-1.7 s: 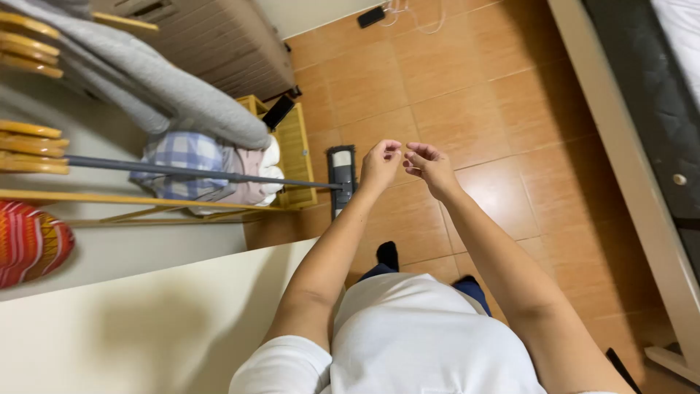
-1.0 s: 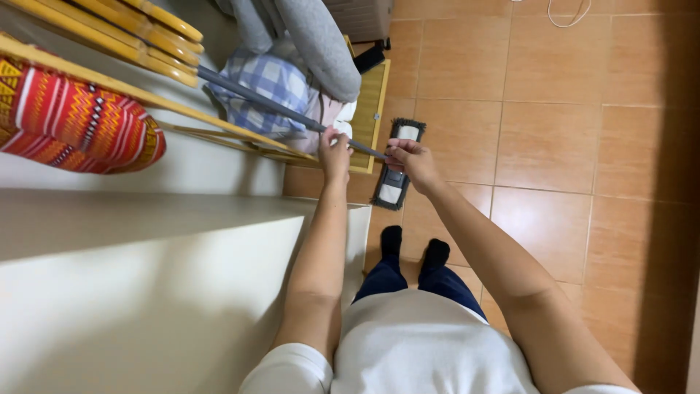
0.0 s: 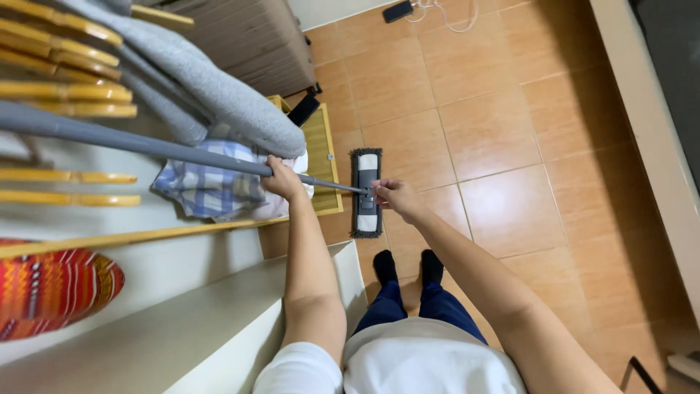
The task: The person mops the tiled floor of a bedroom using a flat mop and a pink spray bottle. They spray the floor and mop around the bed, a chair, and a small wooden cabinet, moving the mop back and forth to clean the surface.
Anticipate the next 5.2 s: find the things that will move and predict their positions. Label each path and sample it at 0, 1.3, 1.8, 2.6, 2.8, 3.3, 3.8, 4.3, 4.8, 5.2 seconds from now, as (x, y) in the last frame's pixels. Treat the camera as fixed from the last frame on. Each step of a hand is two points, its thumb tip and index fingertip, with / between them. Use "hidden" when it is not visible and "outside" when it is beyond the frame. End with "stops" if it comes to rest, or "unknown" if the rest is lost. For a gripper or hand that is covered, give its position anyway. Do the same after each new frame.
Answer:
gray flat mop: (301, 178) (520, 209) (534, 231) (622, 311) (653, 346) (660, 365) outside outside outside (643, 324)
left hand: (269, 158)/(281, 162) (543, 207)/(538, 211) (557, 232)/(550, 235) (645, 334)/(638, 332) (668, 369)/(677, 370) outside outside outside outside (673, 325)/(666, 326)
right hand: (378, 187)/(373, 186) (536, 265)/(533, 258) (537, 289)/(532, 282) (614, 358)/(611, 349) (610, 367)/(607, 359) (617, 369)/(609, 359) outside/(597, 390) outside (665, 364)/(682, 363) (598, 307)/(610, 304)

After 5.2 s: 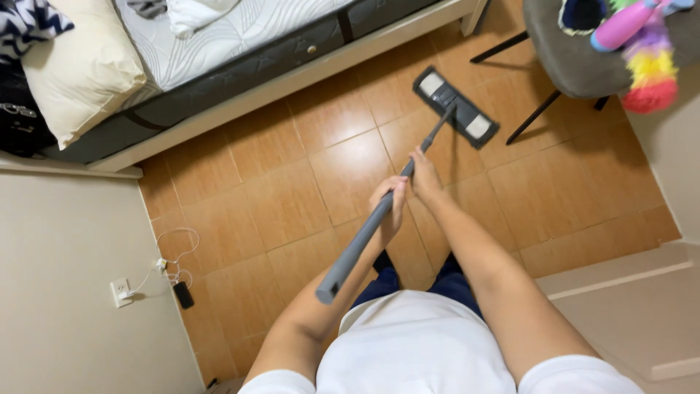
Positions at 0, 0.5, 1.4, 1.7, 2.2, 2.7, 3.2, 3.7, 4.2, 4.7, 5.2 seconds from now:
gray flat mop: (416, 160) (395, 157) (532, 40) outside outside outside outside outside (383, 124) (372, 161) (376, 164)
pink spray bottle: (625, 24) (625, 24) (625, 24) (625, 24) (625, 24) (615, 19) (608, 26) (561, 42) (468, 103) (430, 130) (447, 121)
left hand: (402, 182)/(405, 183) (408, 145)/(405, 154) outside outside outside outside outside outside (366, 99)/(371, 100) (425, 167)/(415, 155) (424, 156)/(413, 153)
right hand: (415, 163)/(411, 153) (398, 144)/(397, 137) (506, 70)/(506, 63) (557, 39)/(553, 38) (637, 8)/(637, 6) (623, 3)/outside (627, 11)/(630, 5) (573, 19)/(574, 16) (470, 86)/(471, 80) (428, 115)/(423, 110) (439, 113)/(433, 108)

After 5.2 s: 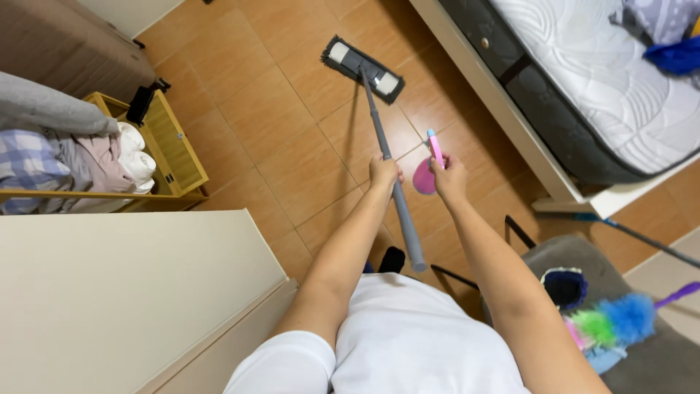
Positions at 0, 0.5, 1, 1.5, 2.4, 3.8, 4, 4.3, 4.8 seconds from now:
gray flat mop: (375, 116) (354, 61) outside outside outside outside outside outside outside
pink spray bottle: (428, 172) (410, 116) (372, 28) outside outside outside outside outside outside
left hand: (392, 160)/(394, 151) (366, 113)/(357, 101) outside outside outside outside outside outside outside
right hand: (432, 157)/(437, 154) (418, 100)/(425, 99) (383, 9)/(386, 13) outside outside outside outside outside outside

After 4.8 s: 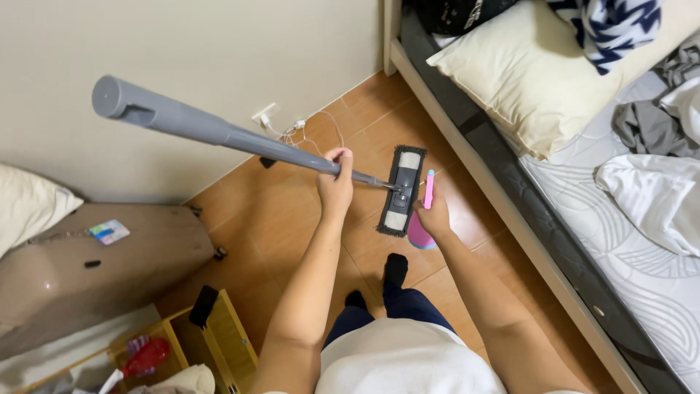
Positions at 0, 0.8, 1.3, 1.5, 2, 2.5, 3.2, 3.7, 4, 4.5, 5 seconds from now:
gray flat mop: (355, 175) (357, 110) (400, 129) (433, 179) (471, 315) (529, 371) outside outside outside outside outside
pink spray bottle: (423, 222) (396, 188) (399, 212) (418, 261) (452, 374) outside outside outside outside outside outside
left hand: (348, 153)/(346, 152) (361, 90)/(357, 88) (414, 120)/(411, 112) (448, 171)/(446, 161) (482, 311)/(477, 304) (534, 393)/(526, 382) outside outside outside outside outside
right hand: (417, 204)/(427, 180) (397, 172)/(405, 156) (407, 200)/(432, 193) (432, 252)/(458, 254) (472, 375)/(497, 393) outside outside outside outside outside outside

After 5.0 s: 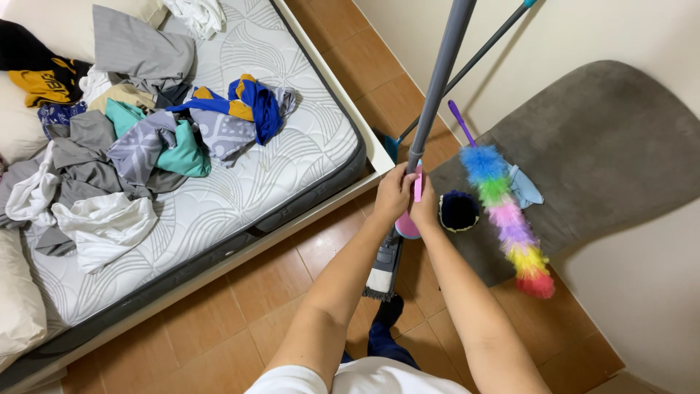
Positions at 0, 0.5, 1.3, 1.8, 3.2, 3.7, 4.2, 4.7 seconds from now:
gray flat mop: (411, 172) (418, 110) outside outside outside (352, 1) (338, 11) outside
pink spray bottle: (409, 218) (428, 194) (401, 85) (381, 39) (388, 12) (394, 6) (394, 15) (393, 12)
left hand: (416, 175)/(414, 164) (428, 104)/(421, 92) outside outside outside (373, 19)/(373, 23) (350, 39)/(344, 45) (368, 18)/(358, 23)
right hand: (408, 180)/(415, 168) (437, 157)/(445, 152) (406, 45)/(416, 40) (381, 2)/(392, 1) outside outside outside outside

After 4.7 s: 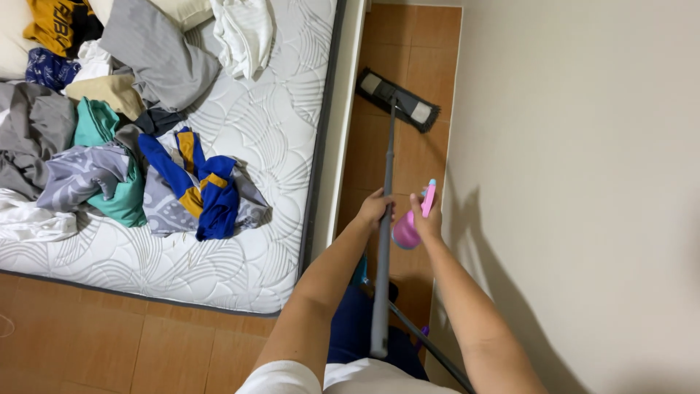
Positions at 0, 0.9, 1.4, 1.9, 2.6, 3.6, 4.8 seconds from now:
gray flat mop: (389, 156) (393, 90) (369, 71) (356, 82) (383, 48) (391, 75) (387, 92)
pink spray bottle: (410, 224) (439, 156) (415, 104) (410, 99) (429, 73) (437, 56) (424, 53)
left hand: (392, 198)/(385, 185) (388, 133)/(379, 126) (345, 120)/(345, 114) (338, 105)/(337, 104) (380, 54)/(376, 54) (390, 80)/(387, 75) (386, 99)/(381, 92)
right hand: (412, 195)/(425, 188) (435, 128)/(445, 124) (415, 73)/(427, 72) (409, 72)/(421, 65) (427, 50)/(437, 42) (437, 36)/(441, 33) (413, 37)/(414, 35)

